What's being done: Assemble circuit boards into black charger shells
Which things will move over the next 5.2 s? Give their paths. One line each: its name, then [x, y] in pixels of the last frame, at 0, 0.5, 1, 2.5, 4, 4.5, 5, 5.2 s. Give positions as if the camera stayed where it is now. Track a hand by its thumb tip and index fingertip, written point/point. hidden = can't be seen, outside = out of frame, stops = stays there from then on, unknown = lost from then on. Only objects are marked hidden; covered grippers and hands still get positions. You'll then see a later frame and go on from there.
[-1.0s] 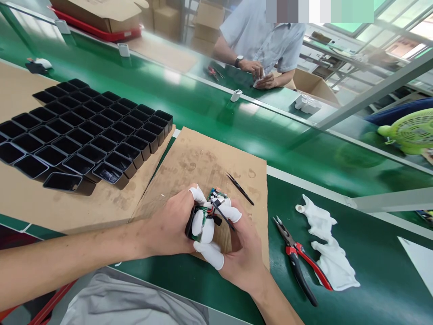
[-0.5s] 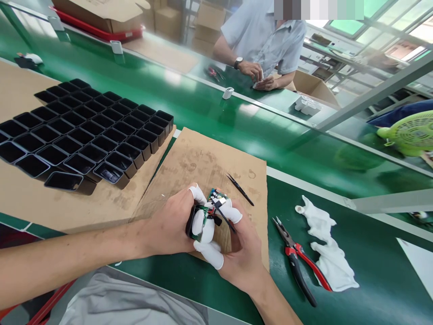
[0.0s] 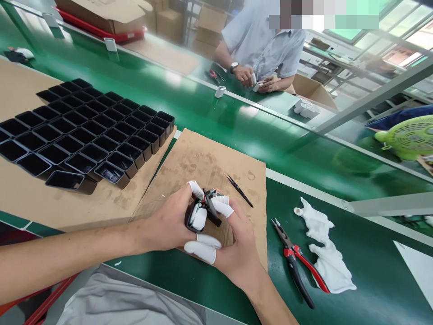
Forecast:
black charger shell: [194, 217] [204, 212] [177, 241] [165, 243] [159, 246] [165, 243] [182, 229] [181, 228]
green circuit board with black plug cap: [200, 216] [214, 209] [186, 240] [170, 241] [168, 236] [171, 239] [188, 227] [187, 224]
left hand: [214, 238]/[200, 207] [214, 226]/[212, 191] [176, 241]/[172, 221] [173, 259]/[164, 224] [161, 247]/[163, 229] [155, 254]/[159, 233] [151, 240]/[151, 221] [151, 242]/[152, 224]
right hand: [186, 239]/[204, 202] [216, 222]/[231, 211] [182, 256]/[188, 240] [182, 261]/[201, 233] [168, 265]/[158, 252] [179, 268]/[162, 257] [187, 245]/[188, 224] [188, 245]/[184, 225]

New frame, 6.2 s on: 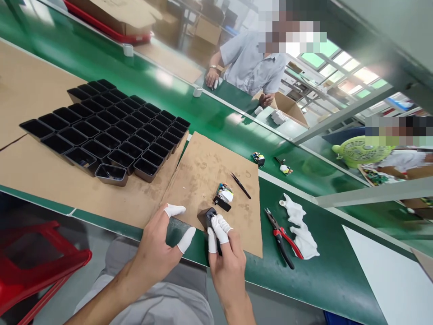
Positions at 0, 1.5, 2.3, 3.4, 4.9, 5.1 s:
black charger shell: [208, 218] [239, 227] [234, 232] [223, 247] [230, 241] [227, 238]
green circuit board with black plug cap: [211, 215] hidden hidden [236, 249] [234, 239] [231, 233]
left hand: [186, 226]/[183, 212] [200, 246]/[199, 226] [218, 228]/[237, 225] [227, 253]/[238, 239] [235, 241]/[240, 229] [229, 235]/[235, 226]
right hand: [215, 235]/[212, 217] [251, 234]/[246, 227] [257, 231]/[247, 224] [248, 261]/[251, 248] [237, 252]/[229, 243] [225, 252]/[232, 234]

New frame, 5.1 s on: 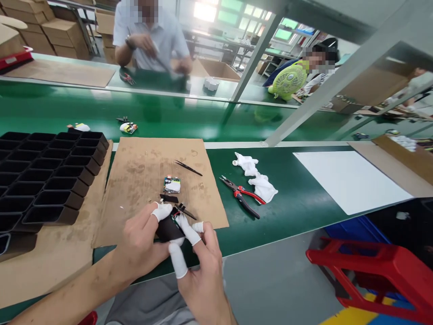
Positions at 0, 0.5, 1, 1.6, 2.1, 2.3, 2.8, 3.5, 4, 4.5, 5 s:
black charger shell: [168, 229] [174, 234] [173, 226] [174, 226] [177, 227] [141, 201] [145, 188] [141, 187] [145, 181] [139, 174] [154, 183]
green circuit board with black plug cap: [178, 219] [187, 229] [186, 222] [186, 221] [192, 219] [205, 203] [198, 200] stops
green circuit board with black plug cap: [172, 186] [172, 186] [172, 186] [172, 186] [172, 186] [172, 186] [172, 186] [172, 186] [172, 186] [180, 180] [178, 169]
red and black pliers: [239, 192] [240, 195] [237, 247] [217, 238] [220, 235] [240, 220] [230, 211] [255, 205] [246, 186] stops
left hand: [173, 224]/[171, 213] [181, 234]/[184, 214] [179, 228]/[184, 207] [172, 222]/[183, 208] [164, 222]/[177, 220] [150, 203]/[155, 190] [159, 193]/[150, 176] [153, 190]/[145, 177] [154, 185]/[147, 174] [149, 177]/[140, 166] [163, 193]/[153, 171]
right hand: [175, 243]/[174, 222] [239, 199]/[244, 204] [241, 251]/[247, 261] [220, 244]/[218, 243] [216, 240]/[218, 242] [235, 225]/[238, 229] [231, 209]/[254, 221] [252, 205]/[266, 222] [211, 196]/[197, 194] [179, 188]/[178, 179] [186, 176]/[180, 154]

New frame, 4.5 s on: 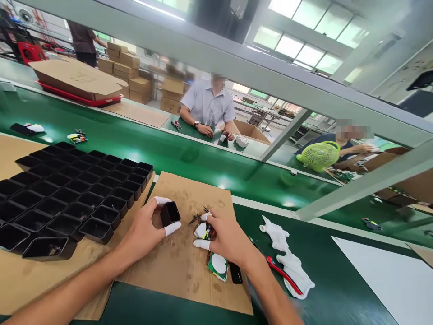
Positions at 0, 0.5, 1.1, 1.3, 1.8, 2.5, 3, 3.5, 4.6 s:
black charger shell: [169, 215] [184, 232] [187, 247] [185, 248] [183, 247] [183, 247] [183, 244] stops
green circuit board with black plug cap: [202, 232] [218, 231] [202, 241] [198, 242] [193, 241] [192, 243] [190, 241] [190, 238] [197, 243]
left hand: [178, 221]/[172, 207] [189, 245]/[187, 219] [195, 264]/[196, 230] [196, 267]/[196, 232] [193, 262]/[193, 232] [193, 262]/[194, 234] [196, 265]/[193, 232] [194, 262]/[192, 228] [193, 260]/[194, 231]
right hand: [198, 240]/[200, 230] [226, 242]/[218, 214] [200, 271]/[204, 231] [194, 271]/[199, 234] [190, 267]/[195, 229] [188, 269]/[189, 233] [188, 250]/[187, 229] [192, 239]/[190, 222] [202, 238]/[207, 225]

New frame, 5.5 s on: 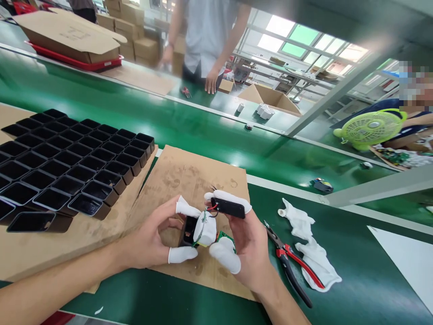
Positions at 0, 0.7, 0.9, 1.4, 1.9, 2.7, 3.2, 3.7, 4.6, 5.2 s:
green circuit board with black plug cap: [206, 228] [215, 237] [207, 241] [201, 243] [196, 241] [194, 239] [193, 239] [197, 240] [205, 242] [196, 240]
left hand: [196, 255]/[202, 217] [196, 254]/[189, 211] [196, 249]/[193, 215] [195, 251]/[194, 218] stops
right hand: [200, 245]/[215, 198] [215, 261]/[239, 205] [206, 268]/[228, 212] [201, 269]/[220, 219] [194, 276]/[214, 221] [191, 269]/[210, 218] [190, 268]/[207, 218] [197, 267]/[215, 220] [206, 268]/[228, 212] [192, 268]/[210, 221]

